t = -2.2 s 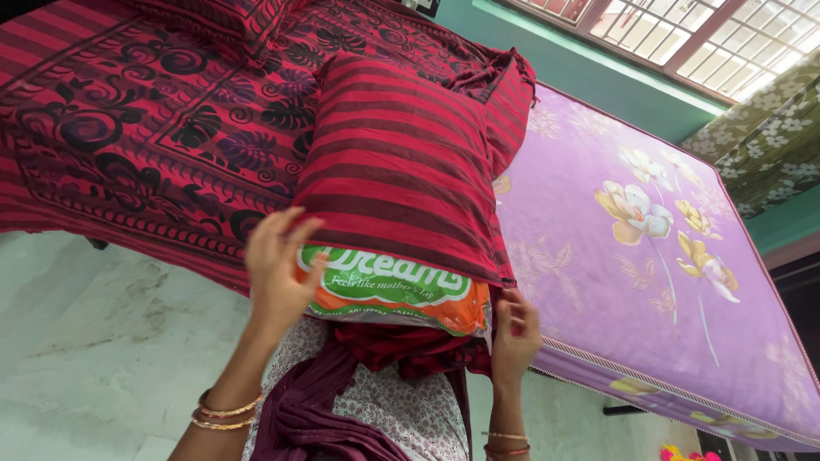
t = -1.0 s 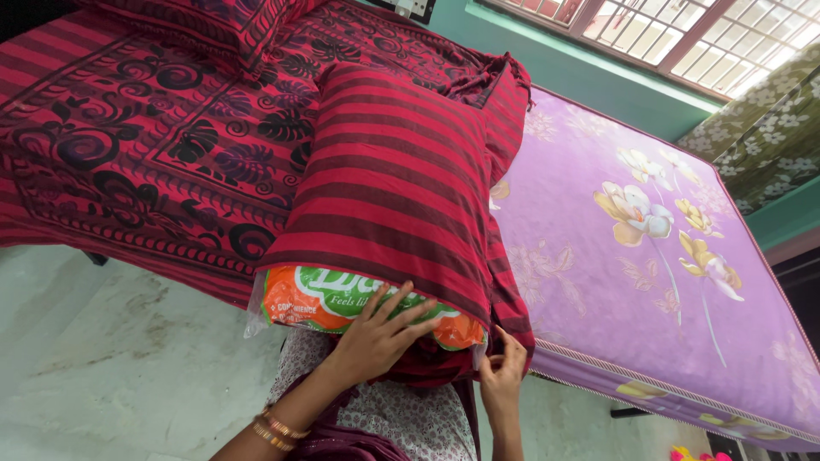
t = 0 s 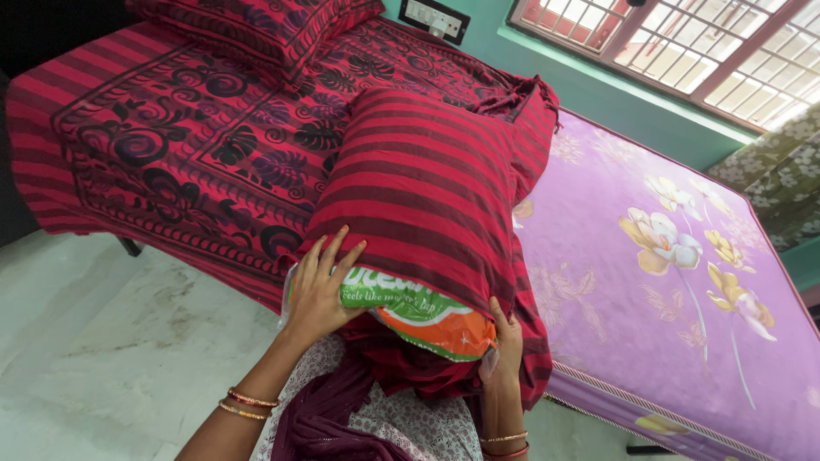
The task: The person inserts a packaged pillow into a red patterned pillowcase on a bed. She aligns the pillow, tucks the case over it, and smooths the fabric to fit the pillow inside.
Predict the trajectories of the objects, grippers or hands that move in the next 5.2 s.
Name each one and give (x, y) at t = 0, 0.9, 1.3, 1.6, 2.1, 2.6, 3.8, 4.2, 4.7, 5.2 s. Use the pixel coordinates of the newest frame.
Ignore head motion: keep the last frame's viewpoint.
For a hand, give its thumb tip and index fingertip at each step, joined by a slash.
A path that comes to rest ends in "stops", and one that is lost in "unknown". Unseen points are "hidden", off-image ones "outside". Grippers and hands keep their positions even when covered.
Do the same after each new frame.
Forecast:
red patterned pillowcase: (420, 205) (486, 179) (415, 189) (382, 194) (370, 189) (376, 200) (378, 208) (367, 211) (371, 206) (363, 206)
pillow in green and orange plastic packaging: (404, 307) (425, 302) (330, 297) (279, 311) (255, 297) (282, 310) hidden hidden hidden hidden
left hand: (374, 307)/(361, 242) (425, 320)/(421, 298) (411, 314)/(421, 302) (396, 317)/(412, 307) (387, 289)/(407, 275) (376, 334)/(383, 325) (239, 308)/(244, 310) (220, 317)/(225, 328) (311, 275)/(298, 256) (353, 248)/(338, 208)
right hand: (497, 303)/(490, 298) (460, 254)/(454, 246) (323, 247)/(329, 212) (272, 279)/(263, 244) (397, 263)/(390, 231) (449, 306)/(452, 273) (456, 378)/(455, 371) (450, 379)/(452, 373) (488, 342)/(487, 329) (456, 341)/(461, 350)

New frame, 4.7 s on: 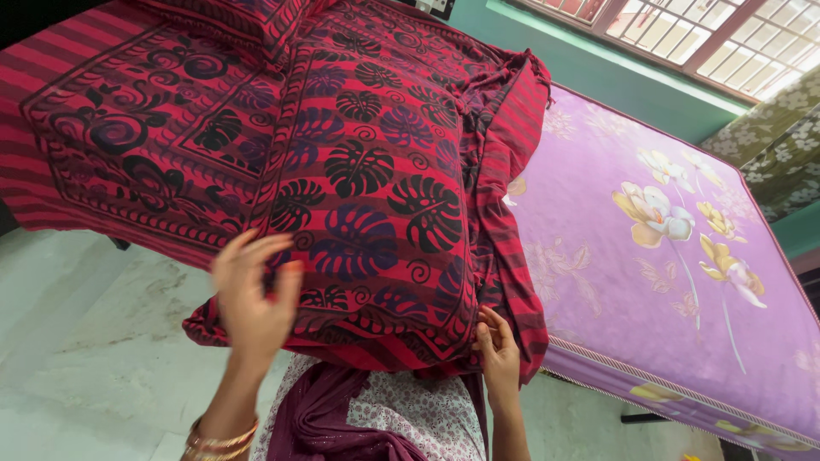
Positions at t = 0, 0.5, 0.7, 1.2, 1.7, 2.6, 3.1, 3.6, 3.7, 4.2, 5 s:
red patterned pillowcase: (359, 192) (349, 192) (333, 192) (343, 199) (338, 196) (338, 197) (344, 204) (343, 210) (342, 207) (343, 204) (337, 200)
left hand: (295, 265)/(280, 246) (340, 235)/(323, 195) (302, 220)/(296, 189) (404, 160)/(396, 128) (399, 164)/(392, 130) (395, 173)/(390, 140) stops
right hand: (481, 326)/(480, 313) (448, 326)/(454, 335) (418, 335)/(418, 331) (427, 352)/(440, 360) (477, 188)/(477, 176) (511, 105)/(500, 108) (474, 137)/(477, 150) (465, 165)/(454, 176) (457, 170)/(452, 176) (470, 192)/(458, 199) (456, 228)/(452, 229)

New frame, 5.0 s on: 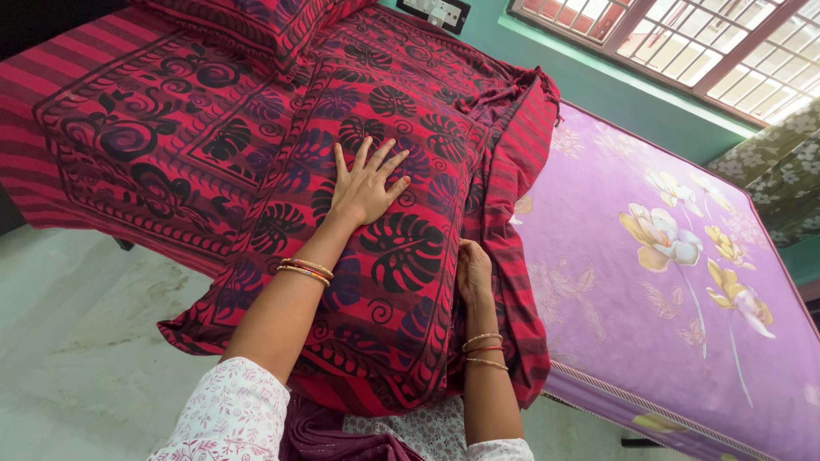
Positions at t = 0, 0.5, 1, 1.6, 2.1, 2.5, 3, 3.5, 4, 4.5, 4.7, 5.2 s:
red patterned pillowcase: (348, 211) (350, 213) (353, 219) (349, 220) (370, 191) (375, 206) (377, 214) (375, 209) (375, 212) (377, 211) (378, 210) (382, 206)
left hand: (408, 181)/(404, 150) (409, 182)/(405, 150) (411, 256)/(414, 217) (371, 347)/(390, 299) (419, 284)/(426, 234) (425, 314)/(437, 274) (416, 333)/(417, 306) (467, 215)/(450, 179) (410, 200)/(390, 163) (310, 215)/(289, 189) (287, 229)/(264, 203) (414, 183)/(424, 164)
right hand: (466, 242)/(463, 243) (455, 274)/(450, 275) (461, 275)/(459, 278) (452, 299)/(460, 272) (467, 277)/(489, 230) (468, 245)/(476, 222) (423, 188)/(438, 161) (425, 199)/(438, 167) (429, 196)/(438, 167) (427, 196)/(436, 167) (428, 195)/(437, 167) (434, 193)/(442, 166)

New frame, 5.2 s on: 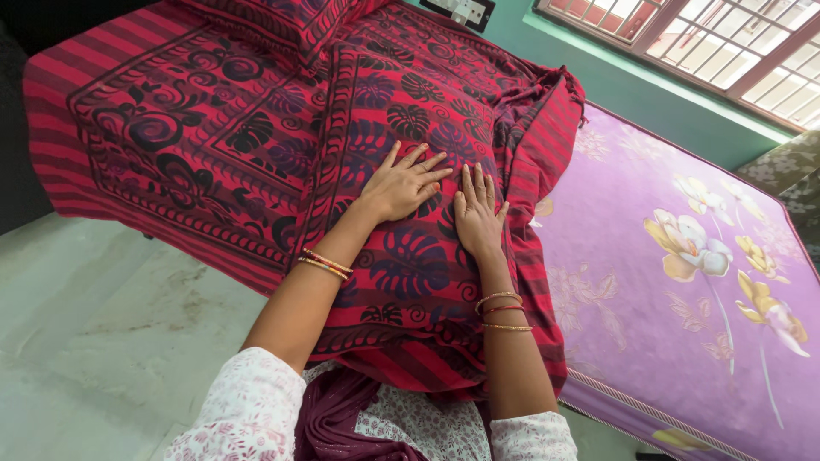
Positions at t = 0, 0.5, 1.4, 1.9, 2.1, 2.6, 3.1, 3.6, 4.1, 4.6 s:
left hand: (440, 183)/(450, 165) (429, 183)/(445, 168) (432, 197)/(442, 167) stops
right hand: (458, 194)/(468, 167) (440, 223)/(445, 190) (371, 304)/(379, 259) (441, 250)/(477, 226) (455, 252)/(492, 232) (462, 243)/(481, 224) (459, 246)/(482, 220) (430, 244)/(428, 216) (428, 243)/(435, 210) (435, 235)/(447, 207)

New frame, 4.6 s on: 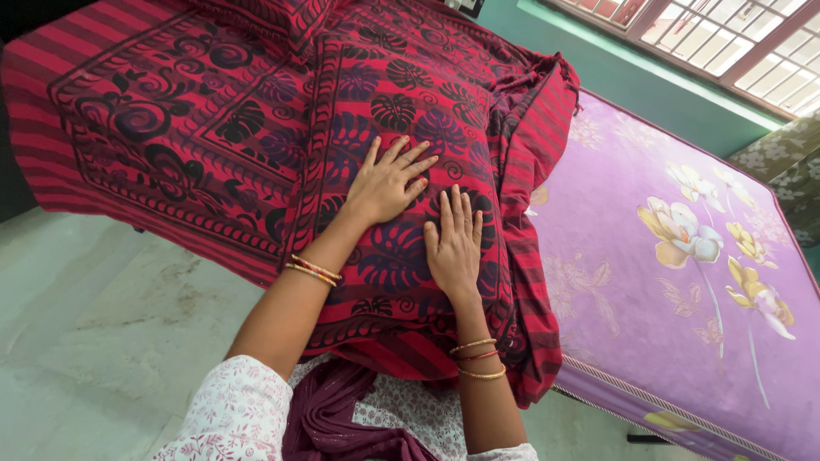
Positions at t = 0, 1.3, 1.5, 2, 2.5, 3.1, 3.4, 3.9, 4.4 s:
left hand: (426, 184)/(434, 154) (322, 274)/(301, 240) (328, 245)/(317, 215) (480, 245)/(468, 201) (398, 207)/(386, 169) (390, 209)/(382, 170) (392, 207)/(382, 170) (393, 209)/(383, 171) (385, 213)/(379, 172)
right hand: (432, 223)/(444, 194) (451, 218)/(456, 195) (449, 218)/(458, 203) (454, 223)/(469, 195) (456, 222)/(467, 193) (366, 239)/(394, 205) (415, 237)/(450, 210) (486, 241)/(506, 232) (377, 197)/(392, 165)

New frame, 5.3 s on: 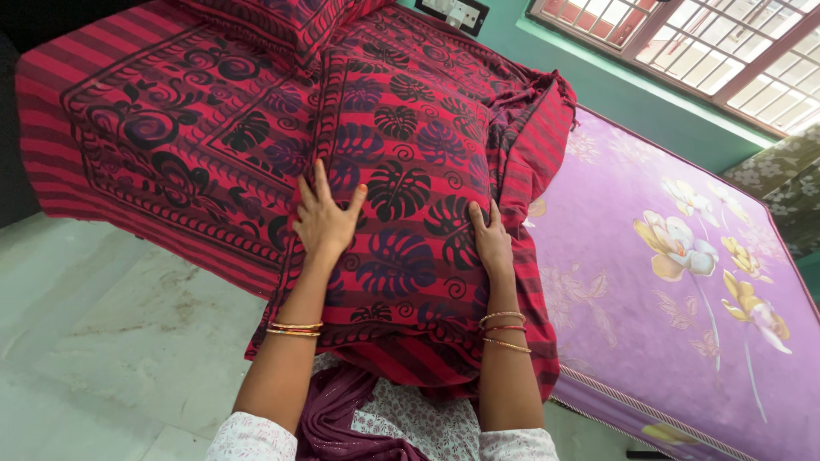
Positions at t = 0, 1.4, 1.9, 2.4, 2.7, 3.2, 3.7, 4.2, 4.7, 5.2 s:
left hand: (366, 190)/(319, 162) (414, 157)/(394, 124) (396, 160)/(377, 125) (397, 164)/(381, 129) stops
right hand: (473, 206)/(496, 200) (478, 240)/(488, 252) (388, 205)/(407, 167) (401, 147)/(423, 123) (431, 135)/(454, 122) (441, 134)/(460, 121) (441, 141)/(452, 125) (443, 143)/(436, 127) (482, 151)/(509, 155) (395, 145)/(394, 120)

